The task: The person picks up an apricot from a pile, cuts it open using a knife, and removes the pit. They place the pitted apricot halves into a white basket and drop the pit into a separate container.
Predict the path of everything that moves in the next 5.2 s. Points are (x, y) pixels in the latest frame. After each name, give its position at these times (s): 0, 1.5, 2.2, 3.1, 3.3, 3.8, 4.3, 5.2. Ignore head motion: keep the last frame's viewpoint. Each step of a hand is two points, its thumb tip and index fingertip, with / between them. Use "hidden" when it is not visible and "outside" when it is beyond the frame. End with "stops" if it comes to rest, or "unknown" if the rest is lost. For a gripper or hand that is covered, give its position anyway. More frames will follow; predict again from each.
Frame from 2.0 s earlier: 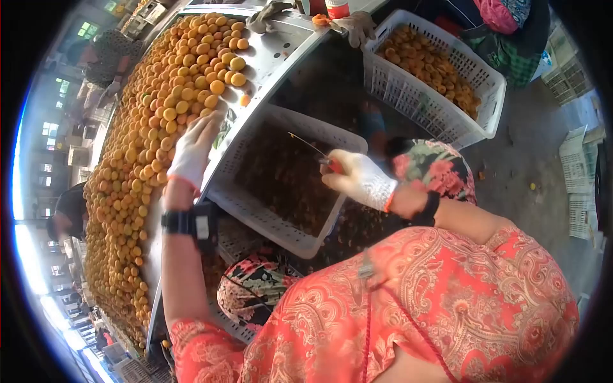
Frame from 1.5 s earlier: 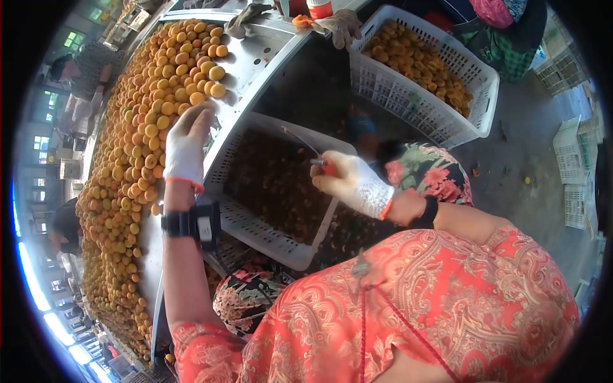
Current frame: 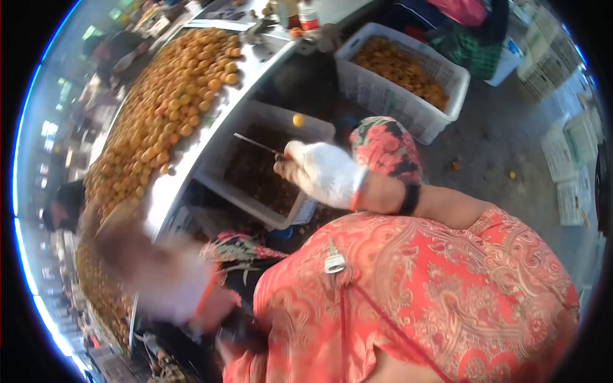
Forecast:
red-handled knife: (279, 155) (328, 90) (330, 96) (321, 113) (329, 112) (336, 110) stops
left hand: (170, 208)/(141, 195) (306, 150)/(311, 142) (297, 125)/(295, 117) (217, 323)/(252, 286) (229, 361)/(256, 323) outside unknown
right hand: (283, 168)/(288, 164) (319, 99)/(326, 106) (323, 103)/(326, 111) (317, 121)/(320, 128) (323, 119)/(327, 125) (329, 116)/(331, 121) stops

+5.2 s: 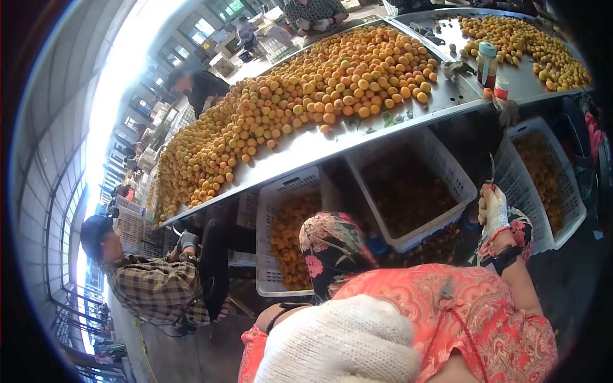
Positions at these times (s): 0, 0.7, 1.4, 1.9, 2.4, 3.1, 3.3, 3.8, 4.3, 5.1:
red-handled knife: (492, 184) (487, 170) (449, 179) (465, 168) (456, 181) (475, 161) (507, 158) (517, 157) (501, 163) (473, 147)
small yellow apricot: hidden (425, 187) (438, 189) (444, 190) (442, 203) (442, 198) (439, 196) (452, 203) (447, 202) (440, 209)
right hand: (484, 184)/(484, 189) (481, 176)/(478, 178) (442, 193)/(444, 193) (452, 182)/(455, 186) (447, 191)/(441, 198) (459, 169)/(460, 172) (487, 154)/(483, 168) (497, 141)/(491, 157) (484, 146)/(480, 180) (472, 140)/(468, 162)

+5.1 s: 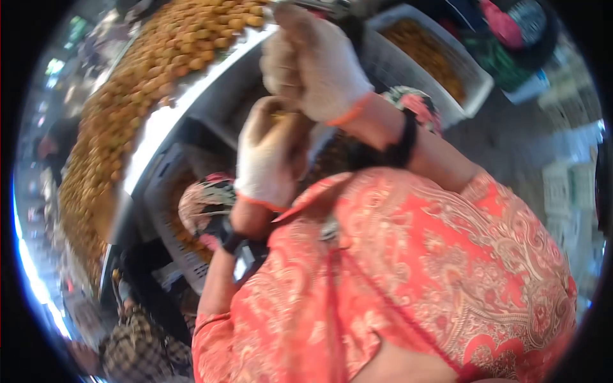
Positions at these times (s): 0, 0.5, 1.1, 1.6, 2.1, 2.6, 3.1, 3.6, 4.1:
red-handled knife: (283, 19) (315, 10) (327, 31) (277, 58) (252, 88) (249, 95) (262, 88) (286, 98) (293, 104)
small yellow apricot: (281, 116) (274, 114) (273, 96) (247, 102) (229, 120) hidden hidden hidden hidden
left hand: (295, 111)/(294, 109) (297, 110)/(291, 97) (289, 96)/(288, 96) (255, 108)/(271, 108) (196, 102)/(241, 103) (246, 102)/(250, 86) (220, 118)/(230, 115) (134, 127)/(132, 120) (176, 79)/(173, 75)
right hand: (277, 11)/(285, 40) (283, 8)/(289, 33) (311, 12)/(318, 36) (265, 73)/(272, 69) (243, 106)/(259, 99) (250, 110)/(242, 95) (264, 101)/(264, 91) (288, 106)/(292, 103) (292, 111)/(299, 110)

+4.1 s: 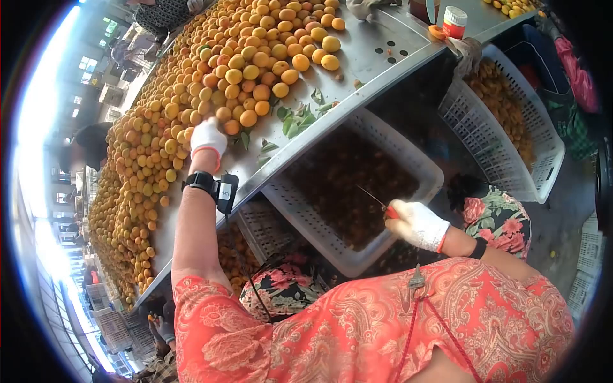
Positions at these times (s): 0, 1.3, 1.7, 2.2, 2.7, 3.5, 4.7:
red-handled knife: (387, 209) (340, 381) (338, 381) (331, 367) (339, 338) (373, 376) (367, 355)
orange apricot: hidden outside outside (274, 369) (293, 350) (295, 332) (347, 342)
left hand: (219, 132)/(216, 125) outside/(270, 374) outside (250, 375)/(269, 354) (280, 363)/(293, 333) (276, 335)/(304, 326) (308, 315)/(348, 310)
right hand: (387, 223)/(393, 217) outside/(353, 375) outside/(349, 373) (326, 375)/(342, 366) (340, 347)/(344, 339) (362, 381)/(364, 371) (343, 363)/(348, 351)

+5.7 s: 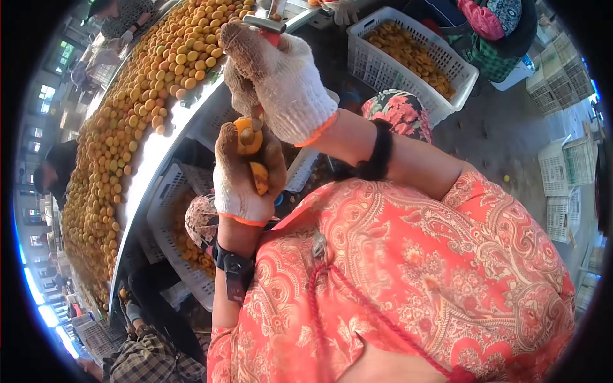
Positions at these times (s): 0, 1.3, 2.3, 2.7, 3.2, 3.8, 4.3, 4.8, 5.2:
red-handled knife: (268, 31) (215, 120) (186, 140) (274, 69) (282, 86) (273, 76) (251, 94) (250, 94) (252, 99)
orange apricot: hidden hidden hidden hidden (179, 93) (174, 83) (215, 85) (215, 79) (217, 78)
left hand: (223, 122)/(251, 130) (183, 144)/(201, 138) (155, 266)/(147, 260) (145, 132)/(153, 128) (176, 97)/(180, 85) (178, 91)/(176, 76) (203, 93)/(216, 71) (204, 88)/(223, 68) (202, 84)/(231, 71)
right hand: (226, 32)/(233, 60) (214, 134)/(205, 127) (182, 151)/(184, 149) (268, 81)/(273, 87) (278, 95)/(285, 95) (271, 86)/(277, 88) (246, 113)/(257, 107) (256, 111)/(253, 103) (253, 113)/(255, 106)

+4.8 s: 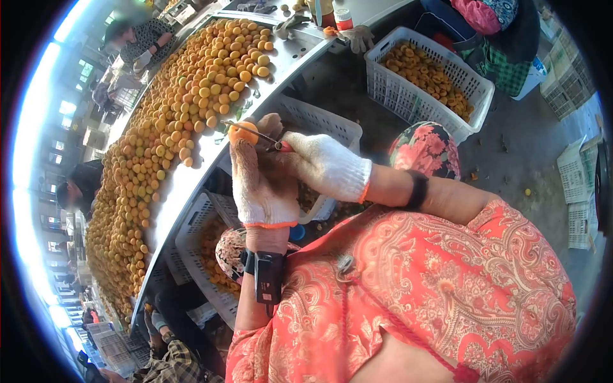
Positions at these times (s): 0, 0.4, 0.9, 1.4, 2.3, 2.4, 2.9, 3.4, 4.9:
red-handled knife: (278, 145) (280, 149) (284, 152) (292, 151) (279, 115) (281, 115) (275, 140) (274, 114) (335, 66)
orange apricot: (243, 134) (246, 133) (257, 135) (265, 133) (269, 146) (269, 147) (271, 155) (273, 161) hidden
left hand: (234, 146)/(249, 121) (232, 141)/(258, 123) (241, 136)/(251, 125) (245, 135)/(269, 128) (269, 140)/(264, 114) (280, 145)/(272, 116) (259, 145)/(283, 145) (256, 151)/(272, 147) (313, 165)/(317, 163)
right hand: (285, 162)/(281, 153) (282, 164)/(283, 154) (287, 166)/(292, 155) (291, 162)/(299, 156) (267, 134)/(290, 136) (268, 133)/(289, 140) (266, 153)/(282, 146) (270, 135)/(275, 141) (300, 65)/(309, 103)

